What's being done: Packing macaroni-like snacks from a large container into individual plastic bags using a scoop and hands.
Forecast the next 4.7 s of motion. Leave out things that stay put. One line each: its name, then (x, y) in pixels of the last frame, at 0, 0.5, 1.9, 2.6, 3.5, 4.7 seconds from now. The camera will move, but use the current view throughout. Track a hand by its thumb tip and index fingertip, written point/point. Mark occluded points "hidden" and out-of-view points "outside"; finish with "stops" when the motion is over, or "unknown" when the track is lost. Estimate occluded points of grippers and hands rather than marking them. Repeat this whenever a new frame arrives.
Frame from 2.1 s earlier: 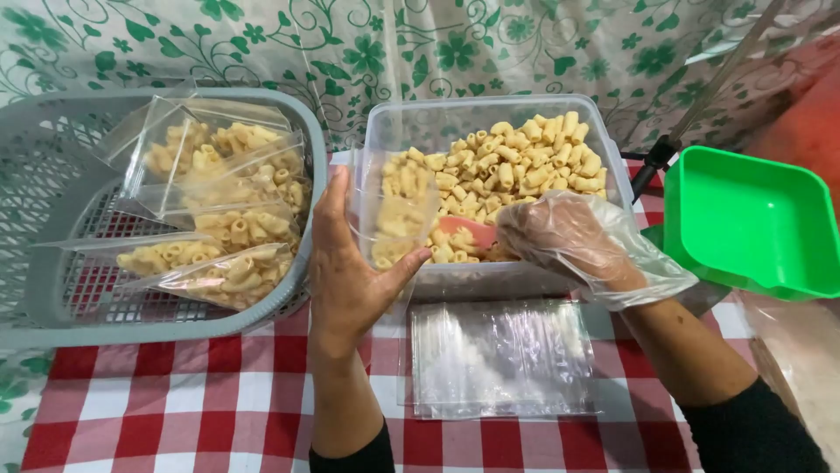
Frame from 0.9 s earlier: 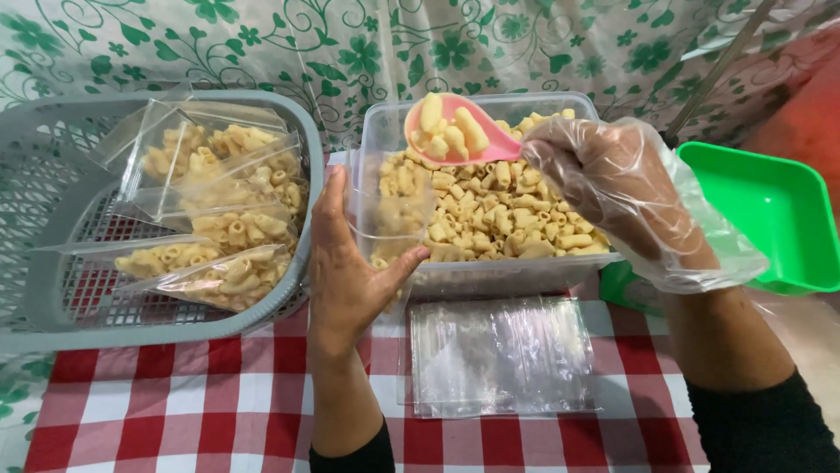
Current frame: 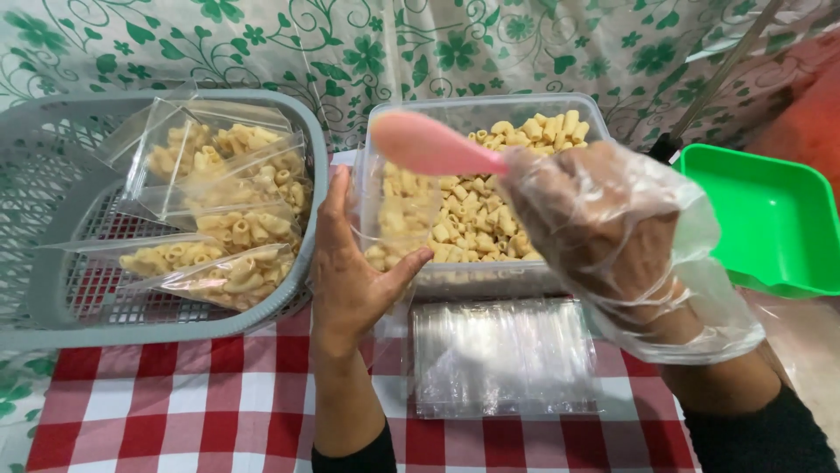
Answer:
pink plastic scoop: (433, 146) (460, 204) (442, 234) (438, 235) (465, 135) (479, 240)
right hand: (508, 156)/(520, 146) (502, 198)/(508, 203) (477, 229)/(485, 237) (472, 235)/(471, 244) (529, 155)/(518, 156) (574, 202)/(568, 202)

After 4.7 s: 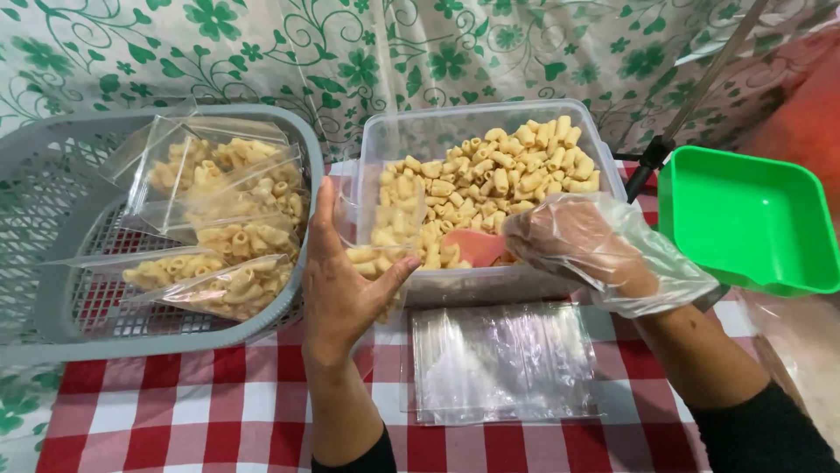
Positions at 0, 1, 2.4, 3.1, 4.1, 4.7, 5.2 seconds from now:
pink plastic scoop: (478, 247) (451, 237) (405, 186) (456, 194) (438, 243) (456, 203) (444, 145)
clear plastic bag of macaroni snacks: (379, 250) (381, 250) (386, 248) (357, 247) (359, 249) (361, 251) (371, 249)
left hand: (420, 259)/(324, 182) (421, 261)/(325, 183) (430, 262)/(330, 182) (395, 245)/(289, 187) (397, 246)/(291, 185) (401, 253)/(297, 185) (413, 260)/(312, 187)
right hand: (570, 207)/(564, 208) (483, 236)/(484, 243) (478, 199)/(471, 187) (583, 185)/(525, 170) (475, 229)/(466, 238) (501, 202)/(494, 209) (521, 156)/(508, 161)

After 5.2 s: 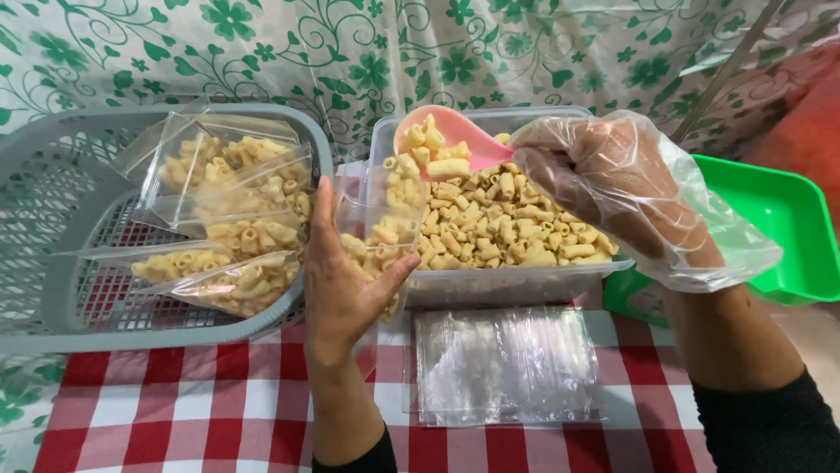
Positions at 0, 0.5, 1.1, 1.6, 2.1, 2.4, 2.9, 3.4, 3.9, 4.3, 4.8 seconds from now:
pink plastic scoop: (453, 143) (403, 171) (467, 238) (474, 242) stops
clear plastic bag of macaroni snacks: (378, 244) (381, 245) (382, 249) (451, 280) (502, 304) (504, 310) (543, 251) (557, 247) (538, 258) (553, 249) (537, 251)
left hand: (419, 257)/(322, 182) (425, 258)/(325, 180) (421, 262)/(296, 197) (491, 322)/(364, 252) (519, 342)/(460, 267) (499, 326)/(451, 264) (485, 335)/(484, 299) (497, 342)/(491, 320) (495, 337)/(485, 333) (482, 334)/(475, 335) (496, 330)/(491, 325)
right hand: (529, 155)/(515, 160) (506, 163)/(515, 167) (512, 230)/(518, 234) (482, 346)/(489, 259) (529, 291)/(496, 255) (549, 296)/(510, 298) (607, 235)/(567, 220) (622, 228)/(577, 200) (610, 239)/(568, 217) (624, 235)/(582, 207) (609, 245)/(565, 217)

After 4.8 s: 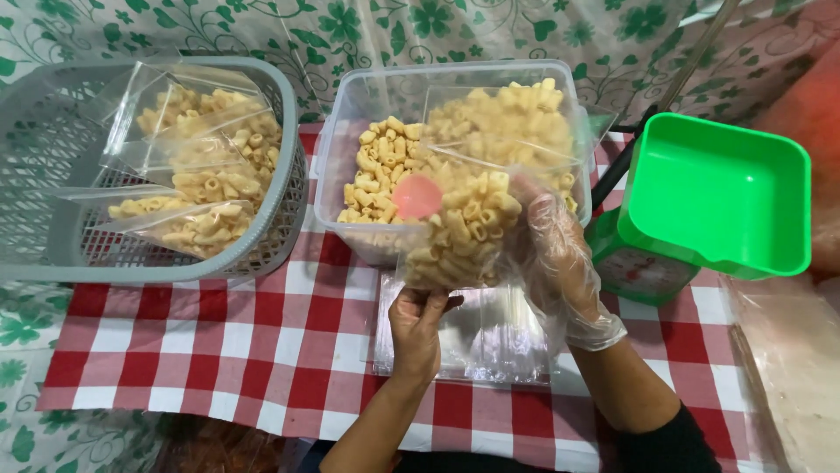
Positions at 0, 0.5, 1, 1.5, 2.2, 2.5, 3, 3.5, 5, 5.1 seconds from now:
pink plastic scoop: (423, 197) (423, 197) (423, 197) (423, 197) (423, 197) (423, 197) (427, 195) (383, 146) (367, 178) (361, 197)
clear plastic bag of macaroni snacks: (478, 208) (474, 223) (435, 256) (408, 276) (390, 278) (344, 285) (335, 289) (324, 285) (336, 283) (335, 284)
left hand: (444, 287)/(442, 283) (453, 321)/(453, 307) (458, 324)/(379, 239) (429, 309)/(351, 232) (433, 305)/(324, 244) (378, 287)/(273, 237) (361, 282)/(275, 238) (349, 280)/(262, 240) (370, 276)/(282, 229) (373, 279)/(283, 230)
right hand: (526, 198)/(496, 171) (544, 199)/(517, 176) (464, 222)/(457, 214) (458, 282)/(449, 240) (417, 307)/(407, 273) (446, 257)/(431, 233) (460, 183)/(482, 192) (439, 182)/(458, 185) (449, 174)/(449, 177) (447, 194)/(448, 194)

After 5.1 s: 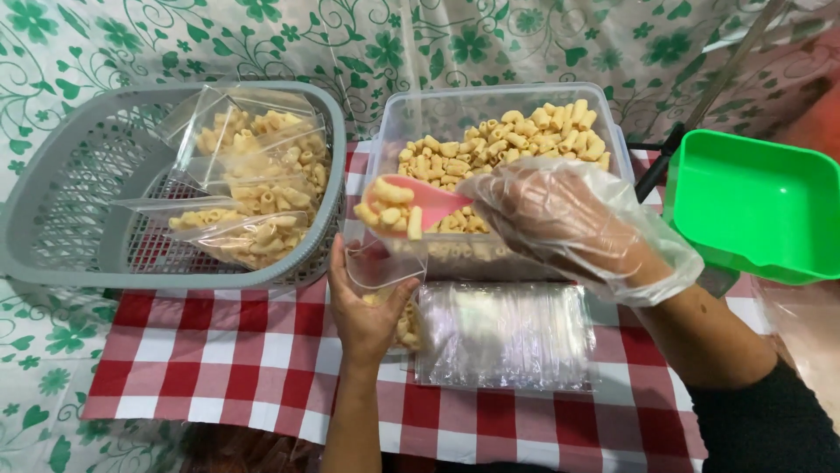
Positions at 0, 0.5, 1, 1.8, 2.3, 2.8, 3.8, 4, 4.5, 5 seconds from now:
pink plastic scoop: (412, 206) (447, 162) (453, 208) (456, 208) (450, 200) (407, 211) (431, 204) (434, 211) (441, 218) (430, 220)
left hand: (422, 285)/(338, 238) (415, 285)/(328, 239) (407, 286)/(316, 246) (412, 286)/(321, 246) stops
right hand: (495, 203)/(493, 204) (501, 210)/(506, 204) (475, 214)/(488, 200) (496, 202)/(492, 199) (488, 190)/(487, 193) (509, 207)/(513, 208) (471, 207)/(489, 204) (472, 203)/(482, 200) (475, 214)/(484, 208) (476, 220)/(474, 207)

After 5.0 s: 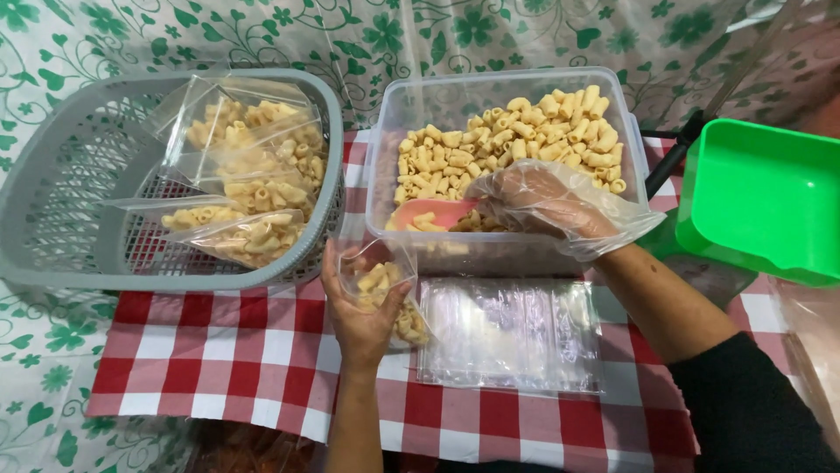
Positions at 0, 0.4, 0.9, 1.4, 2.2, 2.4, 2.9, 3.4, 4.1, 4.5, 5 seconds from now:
pink plastic scoop: (432, 215) (437, 216) (435, 214) (434, 214) (436, 200) (434, 201) (440, 189) (431, 212) (439, 197) (426, 178) (405, 196)
right hand: (480, 216)/(478, 201) (473, 206)/(487, 200) (467, 211)/(479, 209) (477, 205)/(470, 208) (480, 188)/(472, 194) (481, 184)/(474, 190) (500, 170)/(501, 176) (477, 202)/(475, 204) (481, 192)/(474, 190) (498, 176)/(515, 175) (501, 201)/(517, 194)

